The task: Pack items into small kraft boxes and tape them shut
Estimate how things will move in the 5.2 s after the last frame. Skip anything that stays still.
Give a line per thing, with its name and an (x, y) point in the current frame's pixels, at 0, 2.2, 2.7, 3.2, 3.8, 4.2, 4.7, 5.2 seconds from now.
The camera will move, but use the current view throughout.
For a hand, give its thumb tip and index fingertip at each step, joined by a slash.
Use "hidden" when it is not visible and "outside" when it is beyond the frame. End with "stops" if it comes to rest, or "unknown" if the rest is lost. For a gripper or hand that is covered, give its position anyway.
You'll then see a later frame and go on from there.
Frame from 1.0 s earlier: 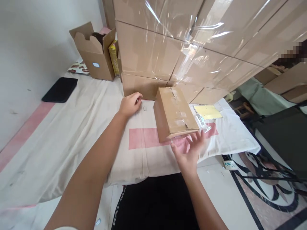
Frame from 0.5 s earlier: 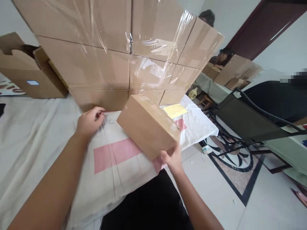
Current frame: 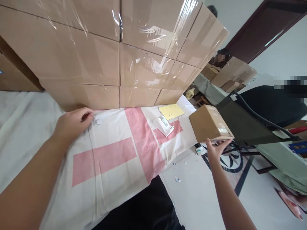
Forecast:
taped kraft box: (211, 124) hidden (193, 96) stops
open kraft box with flaps: (14, 69) outside hidden (134, 157) (135, 159) (153, 176) stops
white snack pouch with red diamonds: hidden hidden hidden hidden hidden outside (126, 138) (142, 142)
left hand: (91, 116)/(92, 114) outside unknown

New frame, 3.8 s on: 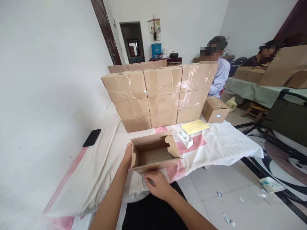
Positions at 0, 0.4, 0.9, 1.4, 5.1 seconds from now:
open kraft box with flaps: (154, 154) (154, 151) (154, 151) (154, 151) (159, 150)
white snack pouch with red diamonds: hidden (113, 125) (145, 137) (154, 142) (149, 152)
left hand: (137, 138)/(139, 142) (84, 127)/(93, 128) (120, 124)/(127, 129) (133, 130)/(139, 134) (139, 143)/(140, 148)
right hand: (147, 181)/(144, 184) (147, 182)/(144, 185) (146, 182)/(143, 185) (146, 183)/(143, 185) (151, 154)/(159, 155)

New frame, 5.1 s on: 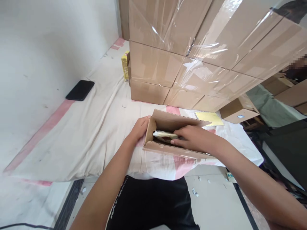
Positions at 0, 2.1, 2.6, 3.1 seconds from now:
open kraft box with flaps: (175, 135) (173, 149) (171, 148) (170, 133)
white snack pouch with red diamonds: (165, 135) (168, 155) (173, 155) hidden
left hand: (151, 119)/(150, 126) (156, 129)/(153, 129) unknown
right hand: (172, 141)/(179, 144) (182, 152)/(185, 161) (215, 196)/(200, 159) (199, 144)/(193, 138)

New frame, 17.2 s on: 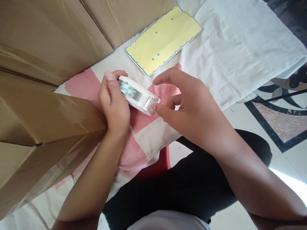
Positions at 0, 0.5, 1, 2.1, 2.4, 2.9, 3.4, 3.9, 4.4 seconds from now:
right hand: (154, 103)/(152, 91) (156, 106)/(152, 99) (154, 108)/(150, 96) (155, 112)/(156, 99) (154, 110)/(160, 101) (154, 109)/(166, 104) (156, 100)/(170, 96) (148, 108)/(159, 102) (150, 103)/(158, 107)

